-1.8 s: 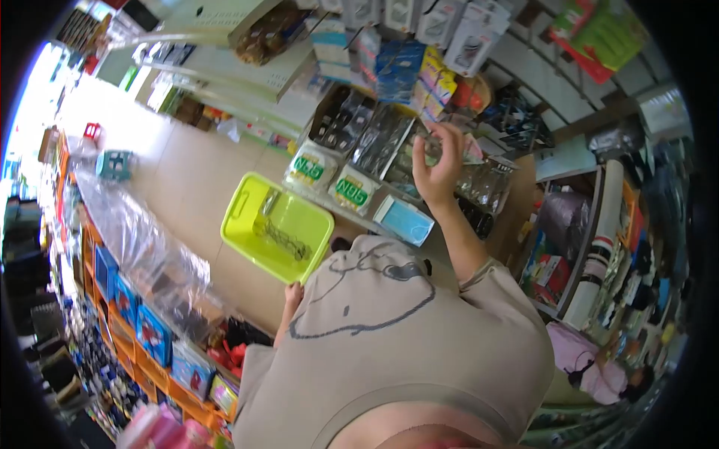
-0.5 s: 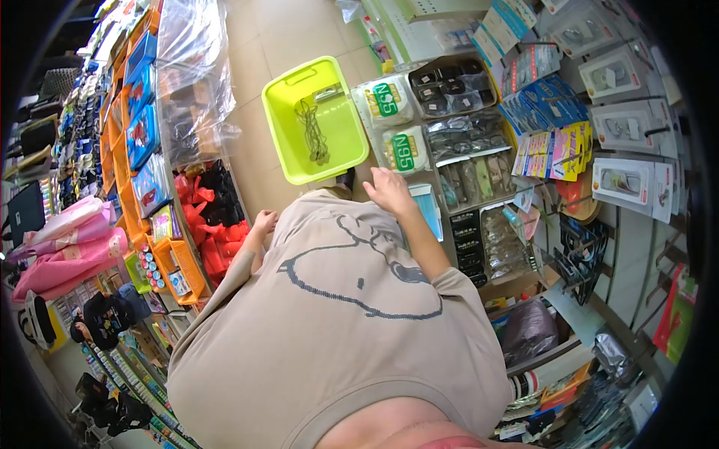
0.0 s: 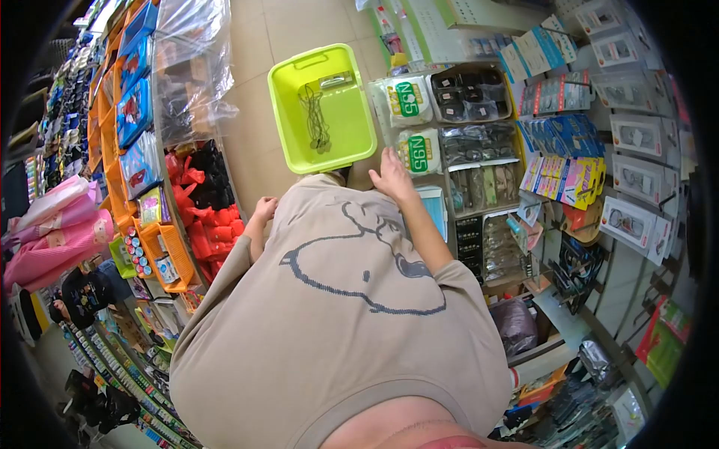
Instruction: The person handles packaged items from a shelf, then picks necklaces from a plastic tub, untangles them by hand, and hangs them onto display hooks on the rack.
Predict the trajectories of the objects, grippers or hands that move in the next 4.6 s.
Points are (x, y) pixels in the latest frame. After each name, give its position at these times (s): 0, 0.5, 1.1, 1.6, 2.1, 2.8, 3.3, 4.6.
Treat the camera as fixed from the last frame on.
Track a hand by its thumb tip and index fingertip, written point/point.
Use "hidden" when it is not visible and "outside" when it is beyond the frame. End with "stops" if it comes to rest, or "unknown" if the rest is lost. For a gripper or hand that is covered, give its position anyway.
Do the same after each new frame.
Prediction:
white carded blister pack: (336, 81) (336, 81) (336, 81) (336, 81) (338, 81) (337, 77) (315, 73) (442, 263)
left hand: (276, 198)/(276, 199) (270, 198)/(269, 198) (299, 126)/(302, 124) (326, 91)/(317, 91) (334, 80)/(318, 84) (335, 77)/(327, 78) (310, 81)/(303, 78) (413, 259)/(417, 243)
right hand: (372, 171)/(389, 147) (366, 154)/(385, 128) (365, 152)/(380, 123) (364, 145)/(376, 115) (361, 140)/(377, 114) (361, 142)/(379, 115) (362, 145)/(383, 119) (432, 286)/(443, 270)

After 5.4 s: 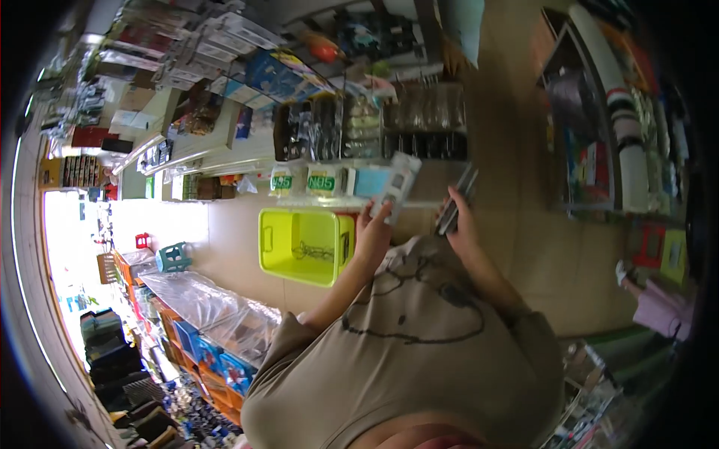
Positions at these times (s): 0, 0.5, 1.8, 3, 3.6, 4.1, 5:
white carded blister pack: (395, 189) (340, 150) (262, 15) (252, 11) stops
white carded blister pack: (455, 202) (448, 230) (386, 246) (265, 136) (217, 36) (234, 26) (203, 36)
white carded blister pack: (460, 204) (460, 226) (414, 255) (331, 183) (318, 177) (317, 177) (312, 179)
left hand: (385, 205)/(383, 199) (340, 169)/(346, 164) (279, 31)/(288, 27) (307, 158)/(340, 166) (292, 158)/(324, 158) (291, 159)/(323, 157) (284, 163)/(317, 160)
right hand: (452, 191)/(452, 192) (460, 209)/(458, 214) (431, 236)/(425, 240) (318, 144)/(349, 125) (278, 33)/outside (284, 27)/outside (284, 57)/(293, 23)

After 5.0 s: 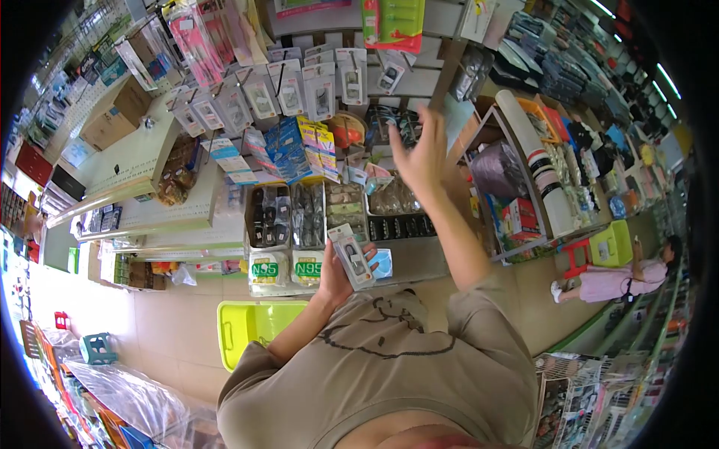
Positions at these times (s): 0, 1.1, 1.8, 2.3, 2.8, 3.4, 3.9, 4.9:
white carded blister pack: (352, 257) (418, 104) (413, 102) (404, 91) (399, 87) stops
left hand: (327, 240)/(359, 238) (332, 239)/(362, 236) (332, 238)/(361, 238) (328, 240)/(358, 239) (333, 238)/(359, 239) (363, 230)/(374, 226) (303, 122)/(420, 114) (304, 276)/(306, 277)
right hand: (392, 133)/(417, 109) (405, 127)/(431, 102) (402, 121)/(422, 98) (391, 106)/(417, 84) (412, 190)/(425, 170) (443, 339)/(445, 343) (444, 309)/(444, 311) (442, 309)/(445, 311)

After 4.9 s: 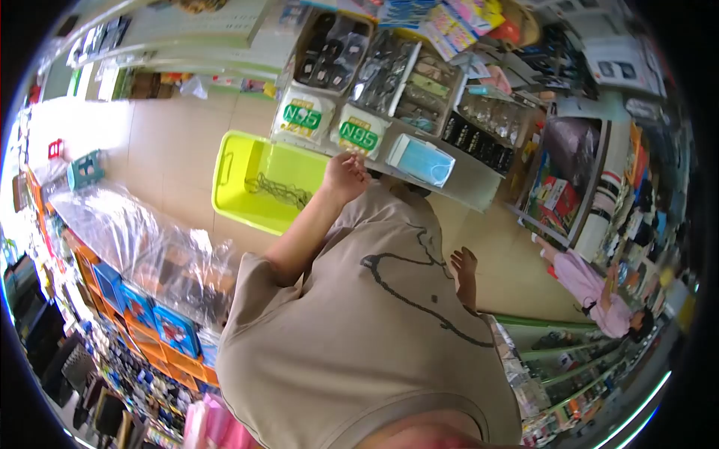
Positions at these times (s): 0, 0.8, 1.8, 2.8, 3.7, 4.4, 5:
left hand: (354, 151)/(356, 154) (306, 184)/(309, 182) (325, 294)/(329, 296) (291, 269)/(292, 265) (254, 182)/(256, 184) (246, 177)/(248, 180) (259, 197)/(263, 194)
right hand: (463, 247)/(462, 248) (460, 238)/(461, 236) (469, 224)/(474, 212) (435, 212)/(455, 189) (437, 205)/(452, 190) (450, 208)/(465, 195) (438, 203)/(457, 191)

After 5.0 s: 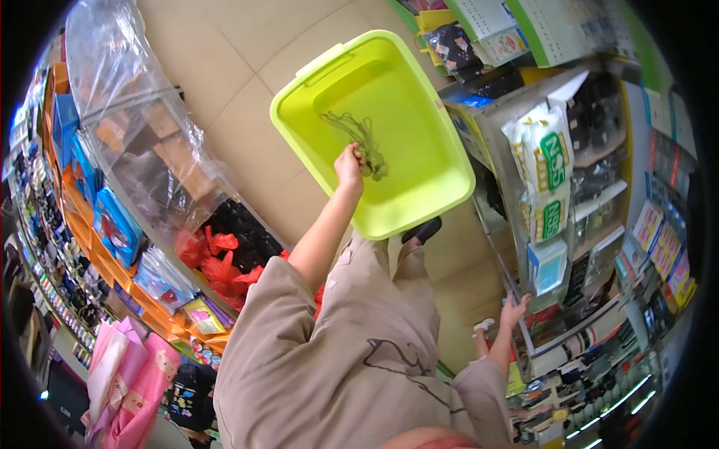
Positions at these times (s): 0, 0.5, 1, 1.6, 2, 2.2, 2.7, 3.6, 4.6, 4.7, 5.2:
dark cord pendant necklace: (363, 157) (390, 220) (496, 447) outside outside outside outside outside (506, 437) (510, 439) outside
left hand: (349, 144)/(356, 142) (374, 218)/(381, 211) outside/(504, 448) unknown
right hand: (511, 291)/(529, 291) (510, 293)/(530, 290) (519, 318)/(528, 312) (513, 390)/(528, 376) (487, 441)/(479, 434) (471, 439)/(470, 432) outside outside (477, 371)/(484, 363) (482, 373)/(492, 364) outside/(532, 447)

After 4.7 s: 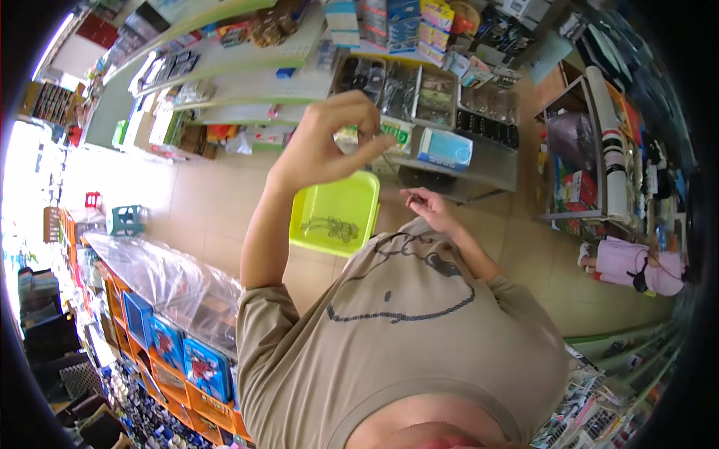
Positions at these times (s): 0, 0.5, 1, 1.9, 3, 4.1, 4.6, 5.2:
dark cord pendant necklace: (393, 171) (517, 162) (560, 115) (582, 34) (558, 31) hidden hidden hidden
left hand: (386, 139)/(362, 139) (523, 159)/(517, 149) (563, 120)/(556, 108) (583, 10)/(580, 5) outside (401, 292)/(397, 296) (378, 256)/(374, 262) (391, 306)/(391, 309)
right hand: (411, 206)/(403, 194) (507, 185)/(491, 161) (562, 126)/(555, 122) (600, 25)/(594, 23) (568, 3)/(565, 3) (496, 118)/(494, 118) (441, 154)/(435, 152) (350, 173)/(328, 167)

